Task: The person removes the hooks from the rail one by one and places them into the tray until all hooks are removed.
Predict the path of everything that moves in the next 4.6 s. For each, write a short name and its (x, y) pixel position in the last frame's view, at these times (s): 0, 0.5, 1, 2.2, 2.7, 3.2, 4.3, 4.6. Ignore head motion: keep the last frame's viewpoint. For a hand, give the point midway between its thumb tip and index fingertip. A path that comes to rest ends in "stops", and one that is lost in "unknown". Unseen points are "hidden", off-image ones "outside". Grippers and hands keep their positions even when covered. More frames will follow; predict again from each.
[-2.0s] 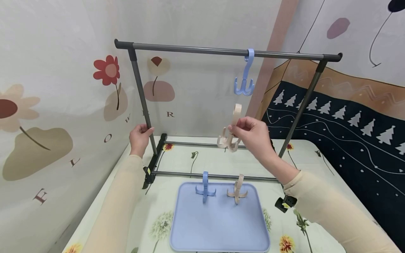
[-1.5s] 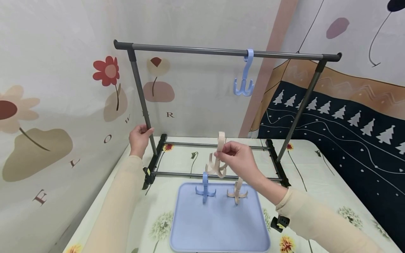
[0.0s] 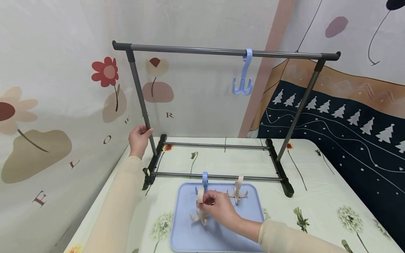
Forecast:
right hand: (194, 206) (193, 210) (192, 210) (211, 165) (229, 123) (242, 86) (239, 64) (238, 65)

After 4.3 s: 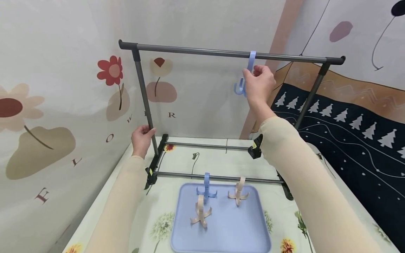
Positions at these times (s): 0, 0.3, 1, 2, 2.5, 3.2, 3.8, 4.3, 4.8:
blue plastic multi-prong hook: (247, 74) (248, 74) (253, 74) (258, 63) (259, 59) (250, 78) (242, 117) (239, 149) (235, 169)
right hand: (244, 66) (243, 67) (250, 69) (255, 58) (255, 53) (245, 72) (237, 111) (233, 146) (229, 167)

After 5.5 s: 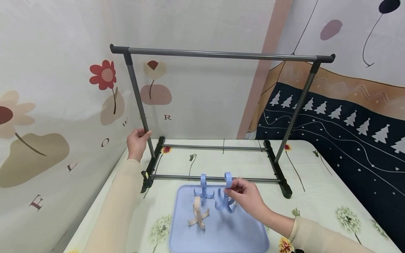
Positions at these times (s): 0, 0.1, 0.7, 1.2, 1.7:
blue plastic multi-prong hook: (227, 194) (227, 197) (227, 205) (228, 208) hidden
right hand: (220, 191) (220, 194) (221, 203) (222, 206) unknown

